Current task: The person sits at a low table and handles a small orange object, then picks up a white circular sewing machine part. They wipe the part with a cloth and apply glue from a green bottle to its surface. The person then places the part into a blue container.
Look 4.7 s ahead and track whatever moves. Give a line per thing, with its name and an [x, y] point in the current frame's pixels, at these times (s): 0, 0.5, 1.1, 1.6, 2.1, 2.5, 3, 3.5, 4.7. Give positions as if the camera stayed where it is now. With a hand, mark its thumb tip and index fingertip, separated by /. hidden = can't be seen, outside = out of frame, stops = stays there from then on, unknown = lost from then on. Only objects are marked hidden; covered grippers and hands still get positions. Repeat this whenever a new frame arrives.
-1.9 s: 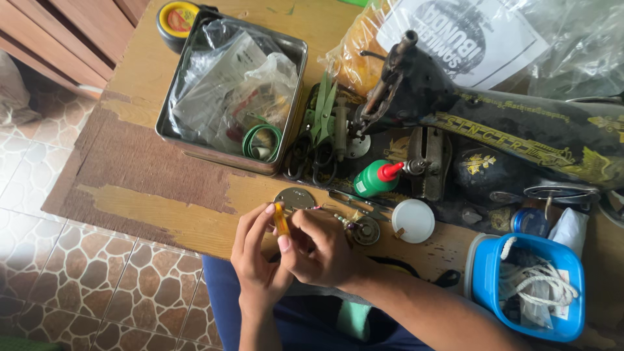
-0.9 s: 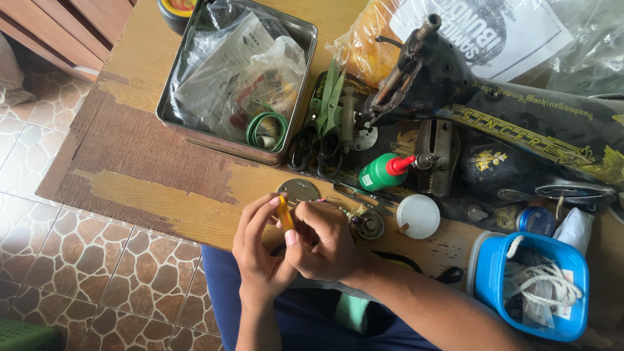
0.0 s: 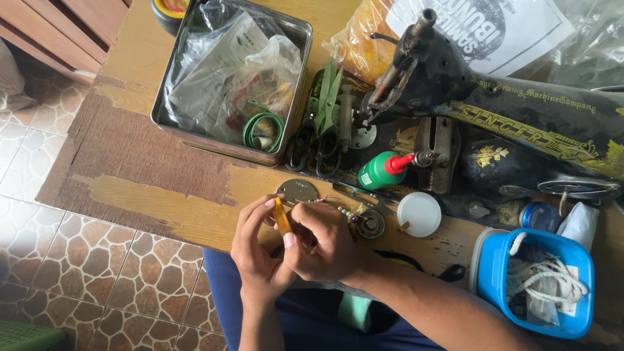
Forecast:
right hand: [288, 236]/[298, 234] [287, 237]/[299, 236] [287, 236]/[299, 236] [286, 237]/[300, 237] [285, 235]/[298, 233] [285, 235]/[296, 233] [285, 235]/[297, 233] [288, 235]/[300, 235] [294, 222]/[291, 221]

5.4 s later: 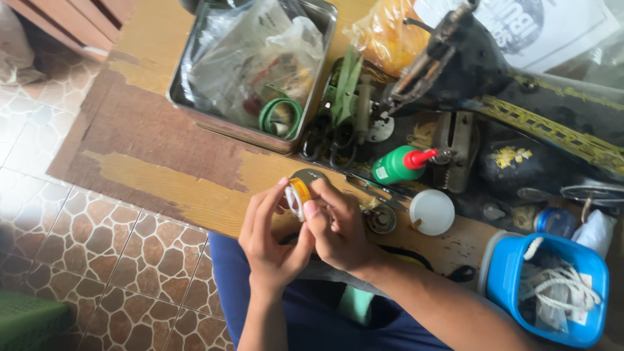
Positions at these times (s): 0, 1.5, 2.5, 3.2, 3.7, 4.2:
right hand: [308, 207]/[299, 206] [300, 215]/[303, 216] stops

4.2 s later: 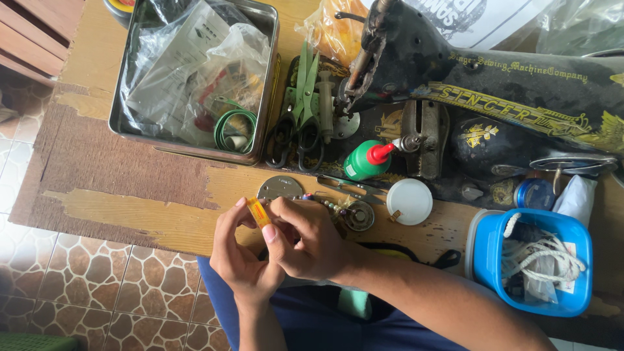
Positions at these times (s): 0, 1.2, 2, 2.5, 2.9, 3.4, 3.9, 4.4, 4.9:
left hand: [270, 224]/[239, 200] [270, 225]/[239, 201] [270, 225]/[240, 201] [271, 225]/[240, 201] [270, 225]/[242, 201] [270, 225]/[240, 201] [271, 225]/[241, 201] [270, 226]/[240, 202] [272, 225]/[227, 207]
right hand: [265, 231]/[274, 227] [266, 231]/[273, 227] [266, 231]/[272, 226] [266, 231]/[273, 227] [266, 231]/[273, 227] [266, 232]/[278, 229] [265, 231]/[279, 228] [265, 231]/[276, 228] [278, 212]/[266, 190]

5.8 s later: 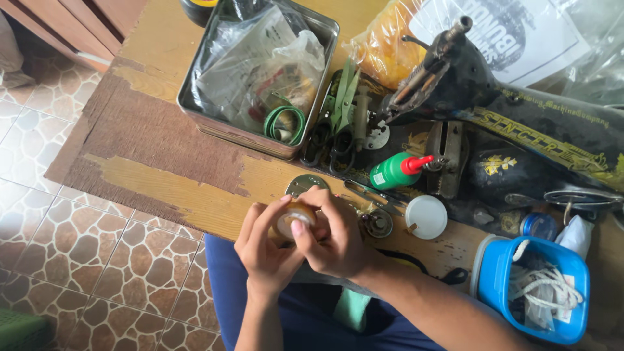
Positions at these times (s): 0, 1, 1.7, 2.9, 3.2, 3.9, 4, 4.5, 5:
small orange tape roll: [293, 221] [282, 225] [290, 227] [273, 227] [275, 229] [266, 230] [269, 224] [296, 208] [285, 215]
left hand: [309, 225]/[284, 196] [293, 244]/[259, 199] [304, 253]/[285, 222] [260, 227]/[264, 225] [261, 229]/[264, 228] [253, 232]/[256, 219] [258, 225]/[241, 212] [289, 221]/[275, 199] [275, 219]/[250, 207]
right hand: [298, 223]/[301, 204] [289, 235]/[285, 217] [286, 257]/[301, 197] [279, 236]/[293, 224] [281, 237]/[294, 224] [281, 240]/[285, 224] [285, 235]/[290, 219] [307, 217]/[306, 200] [294, 225]/[289, 206]

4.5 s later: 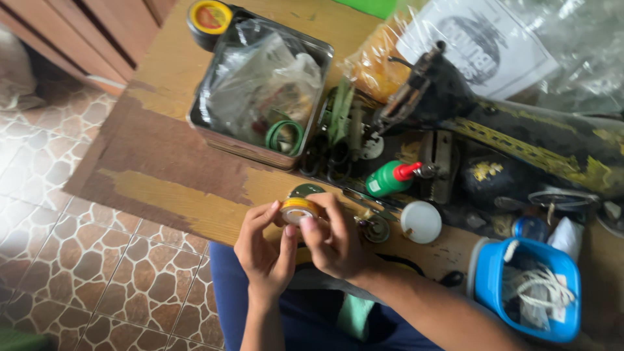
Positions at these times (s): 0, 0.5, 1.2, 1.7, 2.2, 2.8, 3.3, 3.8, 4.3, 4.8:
small orange tape roll: [297, 213] [287, 220] [291, 216] [291, 213] [289, 210] [292, 209] [292, 209] stops
left hand: [291, 225]/[277, 204] [277, 224]/[254, 212] [276, 227]/[258, 216] [277, 223]/[259, 211] [279, 222]/[267, 203] [285, 225]/[269, 200] [288, 225]/[268, 200] [294, 228]/[273, 199] [291, 225]/[278, 201] [291, 224]/[277, 203]
right hand: [308, 220]/[306, 204] [295, 228]/[290, 210] [298, 222]/[307, 199] [300, 220]/[310, 202] [294, 221]/[305, 210] [294, 224]/[306, 211] [290, 228]/[305, 214] [286, 234]/[300, 218] [283, 236]/[307, 231] [282, 239]/[306, 230]

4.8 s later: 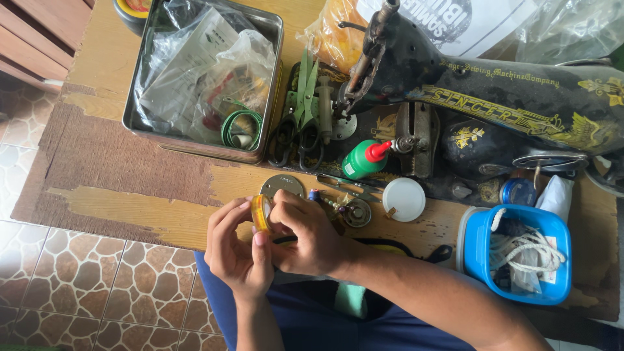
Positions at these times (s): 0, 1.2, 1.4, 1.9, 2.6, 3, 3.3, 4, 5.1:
small orange tape roll: [260, 214] [265, 211] [264, 212] [259, 216] [269, 245] [391, 315] [508, 294] [504, 268] [511, 260]
left hand: [261, 226]/[243, 204] [260, 225]/[251, 201] [262, 224]/[251, 199] [263, 226]/[250, 196] [238, 217]/[232, 198] [383, 327]/[378, 284] [493, 323]/[518, 277] [496, 279]/[510, 239] [500, 277]/[515, 251]
right hand: [254, 242]/[278, 230] [257, 238]/[281, 227] [256, 236]/[280, 227] [255, 244]/[274, 232] [262, 267]/[293, 262] [385, 320]/[410, 318] [496, 289]/[525, 291] [500, 275]/[515, 265] [493, 282]/[513, 255]

